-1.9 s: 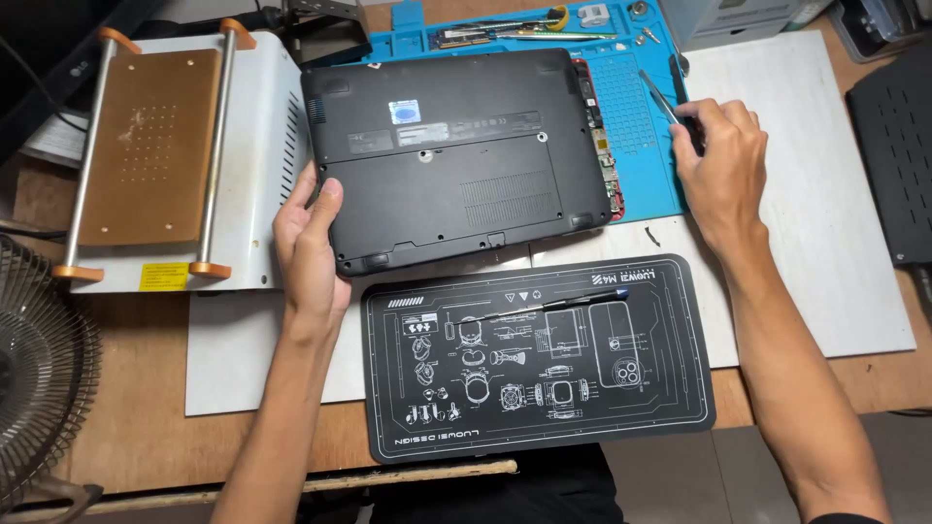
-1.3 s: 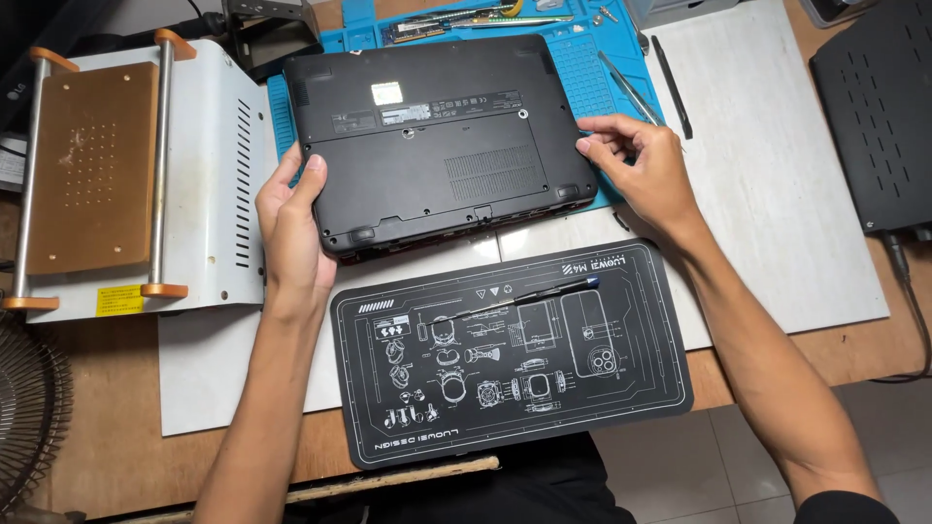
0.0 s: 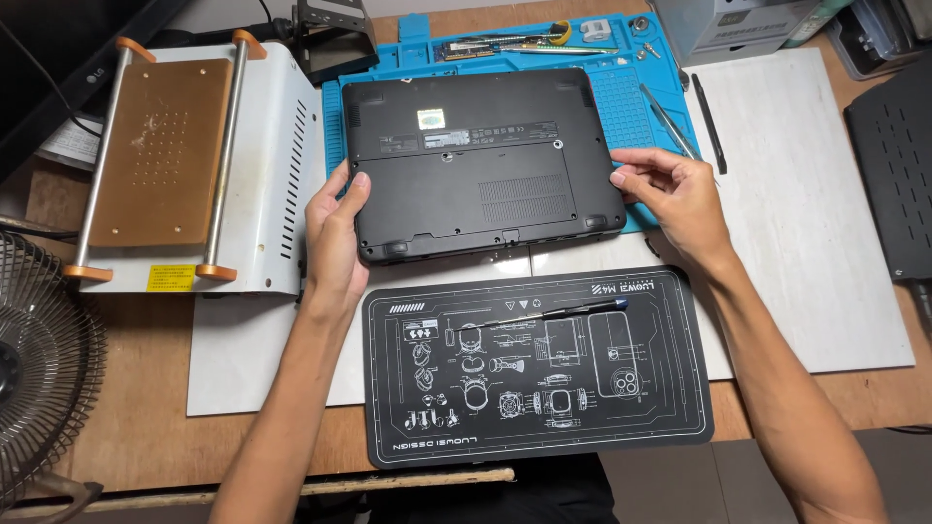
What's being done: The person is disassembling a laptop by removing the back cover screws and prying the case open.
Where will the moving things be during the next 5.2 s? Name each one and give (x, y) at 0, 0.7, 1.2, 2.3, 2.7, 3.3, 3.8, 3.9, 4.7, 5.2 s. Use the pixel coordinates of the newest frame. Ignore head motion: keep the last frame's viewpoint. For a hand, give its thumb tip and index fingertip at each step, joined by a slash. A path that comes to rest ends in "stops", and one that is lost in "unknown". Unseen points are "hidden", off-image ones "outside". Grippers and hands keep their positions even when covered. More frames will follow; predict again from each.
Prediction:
black laptop back cover: (481, 163) (491, 162) (485, 147) (480, 144) (483, 155) (482, 139) (482, 167) stops
red and black laptop body: (492, 250) (492, 250) (492, 250) (492, 250) (492, 250) (492, 250) (492, 250) (492, 250) (492, 250) (483, 175)
left hand: (359, 176)/(357, 153) (365, 183)/(362, 160) (370, 151)/(357, 108) (359, 179)/(355, 154) (361, 187)/(358, 164) (375, 164)/(357, 129) (374, 219)/(362, 193) (378, 217)/(363, 190) (380, 228)/(352, 183) (446, 260)/(392, 201)
right hand: (612, 179)/(615, 154) (619, 178)/(625, 151) (621, 178)/(619, 154) (611, 173)/(623, 143) (609, 177)/(620, 147) (619, 173)/(614, 155) (609, 180)/(602, 166) (609, 182)/(603, 166) (608, 183)/(603, 166) (581, 197)/(605, 164)

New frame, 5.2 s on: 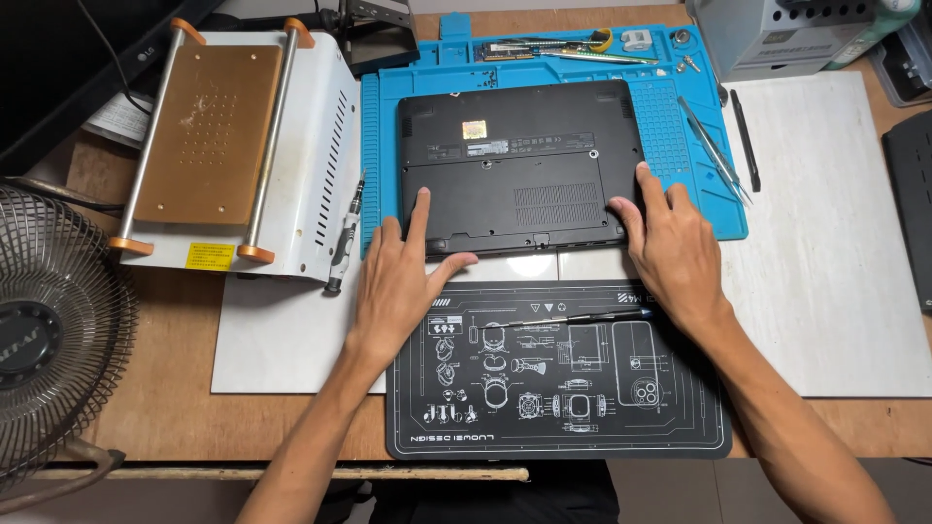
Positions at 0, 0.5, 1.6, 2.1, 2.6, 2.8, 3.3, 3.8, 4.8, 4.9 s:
black laptop back cover: (520, 169) (524, 154) (532, 151) (532, 153) (534, 154) (536, 153) (541, 157) (558, 161) (552, 140) (552, 142)
red and black laptop body: (520, 175) (524, 164) (533, 163) (530, 163) (529, 163) (530, 161) (536, 165) (555, 166) (551, 130) (551, 132)
left hand: (475, 256)/(425, 195) (429, 227)/(404, 176) (580, 210)/(578, 183) (486, 217)/(480, 191) (435, 217)/(423, 185) (436, 223)/(425, 184) (430, 244)/(427, 168) (429, 166)/(410, 172) (403, 162)/(394, 136) (398, 143)/(388, 118)
right hand: (613, 203)/(638, 173) (624, 210)/(648, 168) (604, 210)/(611, 179) (610, 214)/(616, 181) (622, 206)/(628, 181) (625, 206)/(634, 179) (639, 205)/(649, 179) (631, 222)/(701, 127) (653, 180)/(657, 144) (682, 156)/(684, 112)

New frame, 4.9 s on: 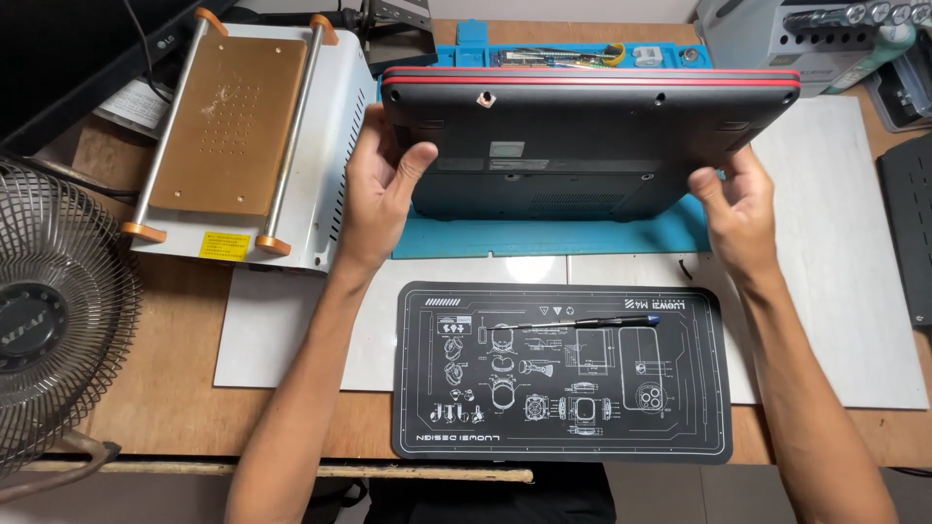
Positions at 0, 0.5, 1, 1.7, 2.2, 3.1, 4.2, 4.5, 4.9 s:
black laptop back cover: (575, 148) (579, 176) (593, 180) (575, 145) (574, 141) (536, 184) stops
red and black laptop body: (580, 138) (585, 162) (593, 165) (580, 136) (574, 137) (536, 186) stops
left hand: (429, 142)/(419, 117) (431, 149)/(415, 149) (593, 149)/(557, 146) (445, 183)/(416, 150) (440, 181)/(426, 165) (430, 190)/(415, 177) (444, 200)/(417, 168) (473, 208)/(461, 166) (489, 155)/(488, 117)
right hand: (698, 168)/(699, 126) (770, 152)/(762, 141) (623, 159)/(658, 134) (664, 195)/(687, 142) (677, 197)/(702, 157) (647, 202)/(653, 193) (622, 227)/(633, 205) (588, 345)/(600, 317) (594, 329)/(595, 323)

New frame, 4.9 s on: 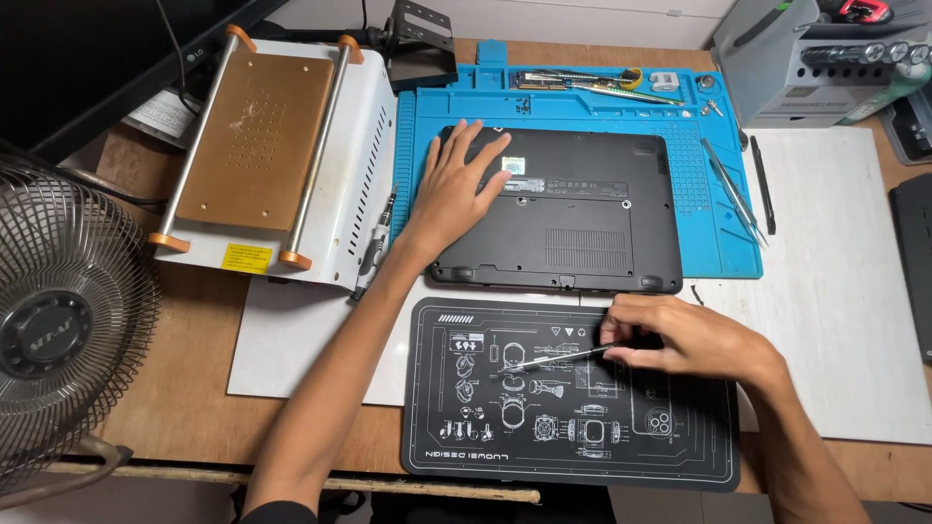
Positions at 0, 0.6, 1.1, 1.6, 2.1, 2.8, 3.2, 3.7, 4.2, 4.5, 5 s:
black screwdriver with blue cap: (594, 352) (574, 140) (546, 109) (559, 108) (566, 110) (576, 141) (574, 150) (589, 138) (670, 106) (650, 103) (642, 101)
left hand: (506, 175)/(506, 139) (482, 122)/(475, 134) (477, 125)/(473, 135) (476, 126)/(472, 134) (476, 126)/(473, 133) (503, 141)/(511, 130) (509, 146)/(515, 142) (498, 130)/(507, 124) (525, 143)/(528, 150) (539, 147)/(543, 154) (540, 154)/(542, 163)
right hand: (607, 354)/(607, 347) (581, 156)/(587, 143) (558, 114)/(564, 120) (568, 112)/(577, 110) (573, 114)/(579, 110) (579, 143)/(577, 142) (574, 151)/(574, 148) (602, 149)/(598, 137) (699, 62)/(727, 53) (684, 63)/(710, 60) (678, 62)/(706, 59)

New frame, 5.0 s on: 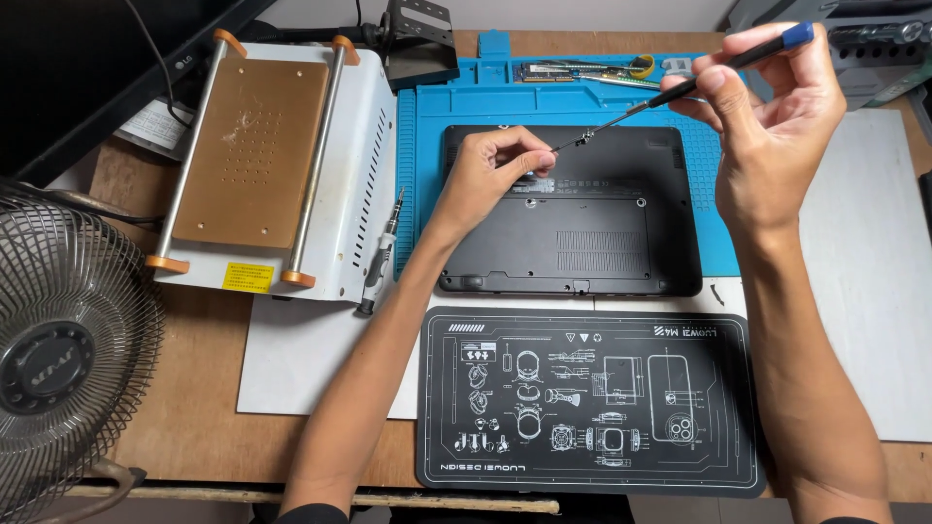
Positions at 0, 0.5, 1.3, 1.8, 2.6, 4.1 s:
black screwdriver with blue cap: (663, 98) (629, 127) (571, 135) (567, 144) (574, 144) (609, 109)
left hand: (551, 155)/(553, 165) (540, 133)/(550, 114) (535, 190)/(547, 181) (535, 177)/(533, 183) (523, 215)/(517, 216) (516, 167)/(522, 153)
right hand: (703, 56)/(734, 51) (653, 106)/(727, 67) (556, 139)/(603, 95) (558, 140)/(604, 100) (568, 130)/(613, 102) (650, 78)/(740, 45)

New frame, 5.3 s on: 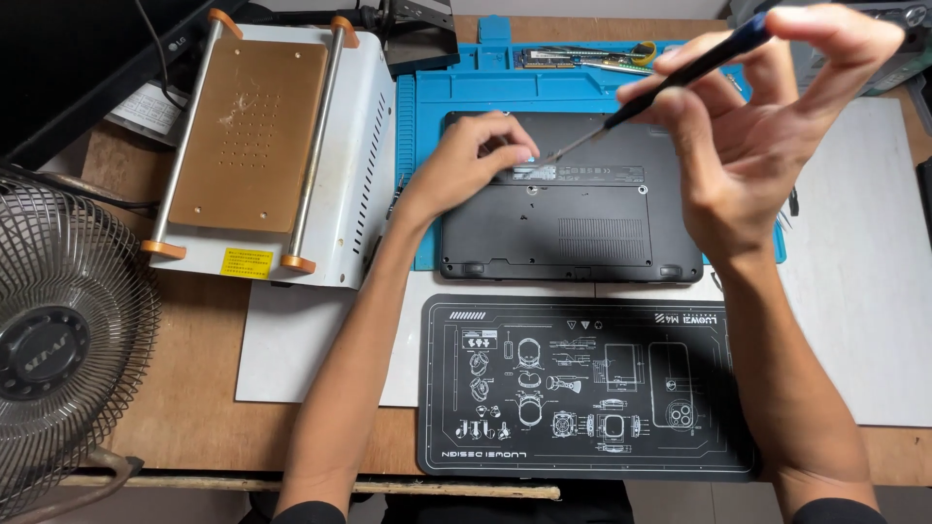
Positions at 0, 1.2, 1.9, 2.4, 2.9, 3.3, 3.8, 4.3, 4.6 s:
black screwdriver with blue cap: (633, 109) (455, 235) (448, 238) (541, 161) (532, 157) (531, 166) (451, 232) (465, 226) (460, 223)
left hand: (530, 150)/(537, 162) (521, 173)/(529, 157) (522, 175)/(530, 159) (469, 219)/(467, 195) (456, 218)/(459, 203) (455, 223)/(459, 208) (389, 207)/(441, 181) (446, 230)/(459, 251) (443, 253)/(456, 239)
right hand: (672, 77)/(779, 41) (458, 242)/(471, 214) (452, 253)/(458, 221) (574, 149)/(662, 108) (567, 138)/(656, 91) (552, 144)/(649, 101) (470, 235)/(485, 211) (463, 234)/(484, 199) (462, 230)/(481, 193)

